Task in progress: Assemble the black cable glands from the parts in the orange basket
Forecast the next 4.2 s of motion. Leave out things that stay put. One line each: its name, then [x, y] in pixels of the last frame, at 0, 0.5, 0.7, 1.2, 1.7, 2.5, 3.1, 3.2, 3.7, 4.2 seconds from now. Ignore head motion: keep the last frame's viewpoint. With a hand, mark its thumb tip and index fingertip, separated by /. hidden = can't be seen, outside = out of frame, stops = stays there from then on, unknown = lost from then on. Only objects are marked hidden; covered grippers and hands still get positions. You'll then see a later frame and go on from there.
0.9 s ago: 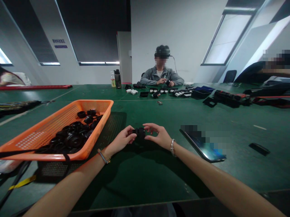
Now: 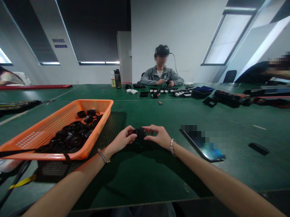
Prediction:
left hand: [137, 136]/[134, 135] [138, 135]/[134, 134] [138, 135]/[134, 134] [137, 135]/[134, 134] [137, 135]/[134, 133] [138, 138]/[140, 131] [138, 138]/[139, 128] [138, 136]/[139, 129] [140, 140]/[139, 136] [139, 143]/[139, 133]
right hand: [143, 139]/[141, 129] [144, 138]/[140, 128] [144, 138]/[140, 126] [144, 138]/[141, 129] [143, 139]/[140, 128] [143, 138]/[140, 130] [143, 135]/[140, 132] [143, 137]/[139, 130] [142, 140]/[138, 132] [141, 137]/[138, 136]

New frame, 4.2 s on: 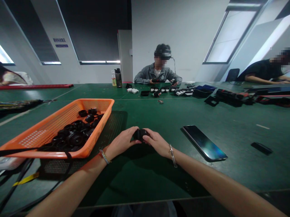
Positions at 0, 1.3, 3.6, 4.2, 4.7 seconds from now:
black cable gland: [141, 135] [141, 132] hidden [173, 118] [173, 118]
black cable gland: hidden hidden [74, 126] [138, 132] [138, 135]
left hand: [140, 142]/[140, 132] [136, 136]/[137, 133] [70, 127]/[73, 124] [141, 139]/[143, 129] [135, 144]/[140, 130]
right hand: [142, 136]/[139, 135] [144, 131]/[142, 130] [163, 118]/[163, 114] [142, 134]/[136, 126] [143, 131]/[140, 126]

